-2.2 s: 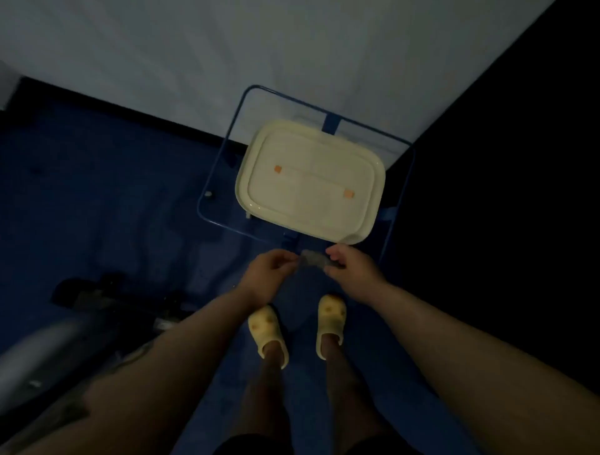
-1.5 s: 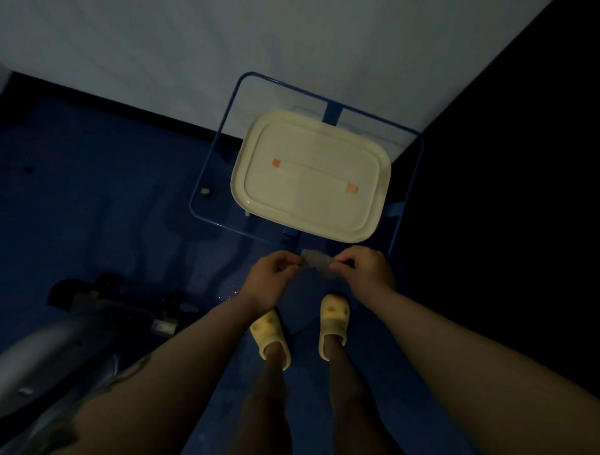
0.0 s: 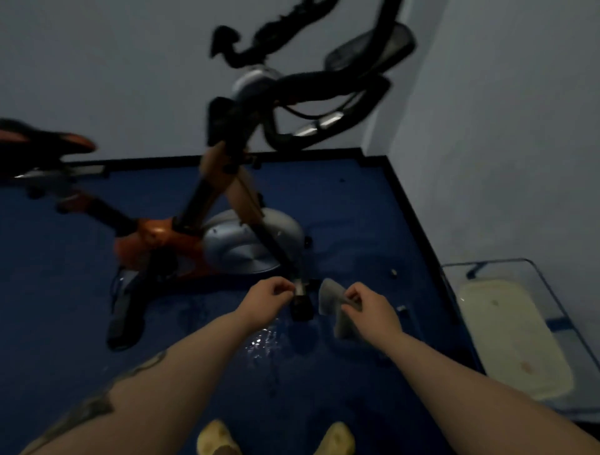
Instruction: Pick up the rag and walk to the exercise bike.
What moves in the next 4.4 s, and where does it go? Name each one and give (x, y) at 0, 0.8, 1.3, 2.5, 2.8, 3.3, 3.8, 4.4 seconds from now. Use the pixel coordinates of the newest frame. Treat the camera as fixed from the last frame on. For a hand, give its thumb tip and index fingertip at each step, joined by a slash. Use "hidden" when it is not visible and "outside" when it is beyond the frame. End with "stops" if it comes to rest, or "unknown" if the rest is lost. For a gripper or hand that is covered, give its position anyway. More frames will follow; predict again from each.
gray cleaning rag: (337, 306) (52, 307) outside outside outside (2, 98) (60, 88) (123, 76)
left hand: (290, 296)/(295, 293) outside/(8, 328) outside outside outside outside/(5, 95) (67, 84)/(71, 86) (134, 70)/(136, 72)
right hand: (342, 305)/(345, 302) (57, 298)/(58, 295) outside outside outside (9, 96)/(6, 96) (65, 86)/(63, 86) (126, 76)/(123, 74)

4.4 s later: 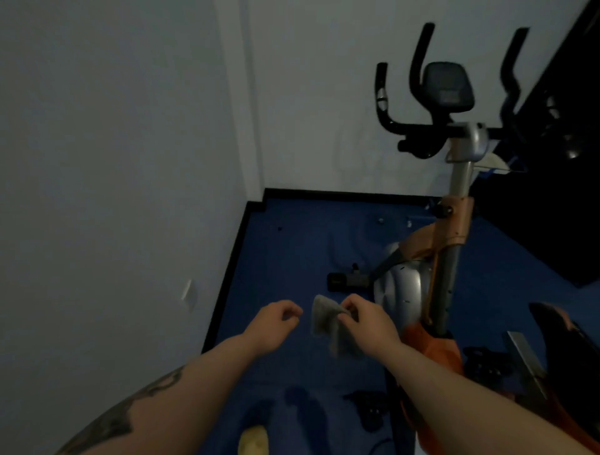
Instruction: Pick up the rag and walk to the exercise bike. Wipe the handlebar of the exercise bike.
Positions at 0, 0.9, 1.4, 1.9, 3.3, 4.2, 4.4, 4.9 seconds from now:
gray cleaning rag: (332, 324) (425, 207) (432, 145) (428, 132) (424, 114) (430, 136) stops
left hand: (295, 318)/(303, 314) (396, 187)/(406, 185) (410, 128)/(420, 121) (412, 129)/(419, 122) (413, 126)/(416, 119) (416, 123)/(424, 121) (412, 125)/(422, 120) (408, 126)/(420, 122)
right hand: (339, 314)/(341, 315) (436, 196)/(438, 197) (443, 129)/(447, 129) (420, 139)/(424, 132) (424, 116)/(423, 110) (431, 125)/(434, 129) (435, 124)/(435, 131) (439, 131)/(443, 131)

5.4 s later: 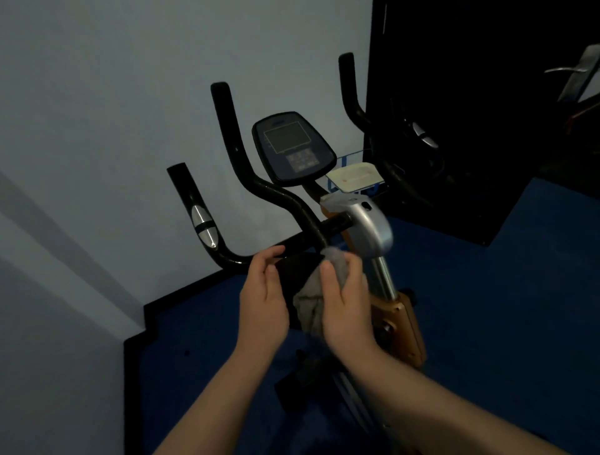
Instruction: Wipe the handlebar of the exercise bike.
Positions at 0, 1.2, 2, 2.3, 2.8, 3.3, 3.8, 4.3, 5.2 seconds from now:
gray cleaning rag: (317, 289) (314, 271) (310, 279) (317, 288) (319, 302) (320, 295) (316, 301) (319, 296) (289, 306)
left hand: (267, 264)/(285, 248) (269, 263)/(284, 246) (267, 265)/(284, 248) (268, 265)/(283, 250) (264, 264)/(281, 252) (263, 266)/(281, 253) (263, 265)/(280, 252) (256, 296)/(271, 278) (252, 288)/(268, 272)
right hand: (325, 261)/(326, 255) (306, 258)/(316, 263) (303, 247)/(322, 257) (313, 259)/(328, 270) (319, 281)/(318, 284) (336, 265)/(329, 267) (318, 272)/(322, 272) (312, 276)/(328, 276) (274, 297)/(262, 282)

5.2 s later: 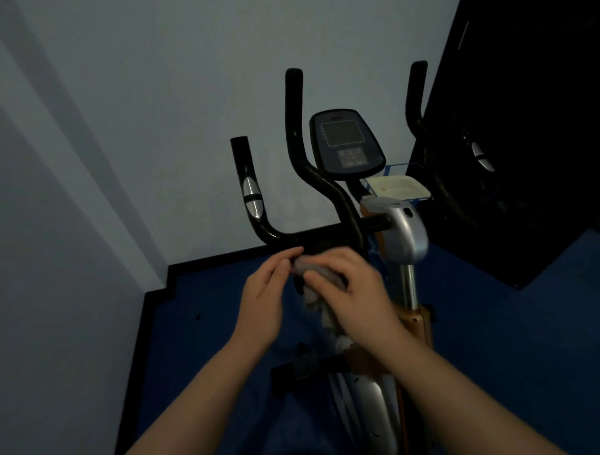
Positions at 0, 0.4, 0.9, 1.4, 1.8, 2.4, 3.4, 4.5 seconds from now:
gray cleaning rag: (319, 283) (320, 257) (324, 266) (357, 244) (343, 242) (353, 242) (365, 276) (351, 248)
left hand: (287, 260)/(305, 249) (288, 255)/(308, 245) (305, 252)/(311, 251) (301, 252)/(310, 246) (311, 232)/(325, 234) (314, 236)/(337, 239) (318, 238)/(340, 231) (326, 270)/(318, 242)
right hand: (306, 272)/(299, 256) (313, 255)/(306, 235) (318, 286)/(304, 246) (346, 250)/(346, 222) (338, 243)/(339, 237) (354, 236)/(352, 236) (370, 266)/(376, 260) (340, 256)/(343, 243)

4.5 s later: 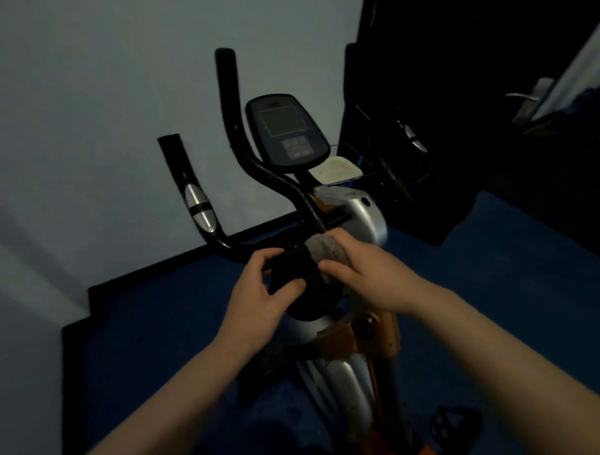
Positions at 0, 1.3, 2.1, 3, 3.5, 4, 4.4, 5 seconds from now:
gray cleaning rag: (325, 252) (269, 272) (320, 256) (346, 276) (339, 268) (299, 262) (291, 279) (292, 286)
left hand: (302, 280)/(289, 251) (292, 286)/(293, 273) (303, 288)/(289, 254) (296, 249)/(313, 236) (292, 260)/(303, 237) (275, 263)/(291, 241) (271, 265)/(293, 243) (267, 260)/(295, 245)
right hand: (316, 263)/(315, 248) (245, 260)/(267, 276) (321, 246)/(324, 252) (361, 266)/(351, 262) (329, 264)/(345, 253) (295, 254)/(297, 236) (283, 275)/(280, 258) (285, 284)/(284, 263)

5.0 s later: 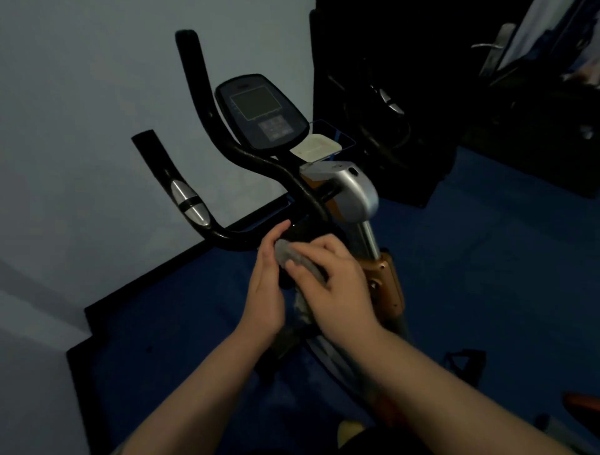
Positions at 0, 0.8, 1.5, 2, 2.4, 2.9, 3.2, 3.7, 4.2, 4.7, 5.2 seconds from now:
gray cleaning rag: (297, 263) (341, 208) (329, 216) (339, 234) (347, 251) (322, 189) (319, 194) (311, 190) stops
left hand: (267, 242)/(292, 224) (295, 215)/(316, 215) (286, 214)/(308, 214) (271, 221)/(297, 222) (268, 224)/(296, 223) (303, 208)/(308, 217) (305, 217)/(308, 217) (305, 216)/(308, 215) (306, 215)/(313, 216) stops
right hand: (290, 262)/(285, 243) (338, 206)/(337, 195) (331, 206)/(322, 218) (342, 227)/(326, 228) (350, 234)/(331, 238) (319, 196)/(308, 173) (311, 202)/(307, 187) (300, 197)/(300, 187) (302, 194)/(298, 183) stops

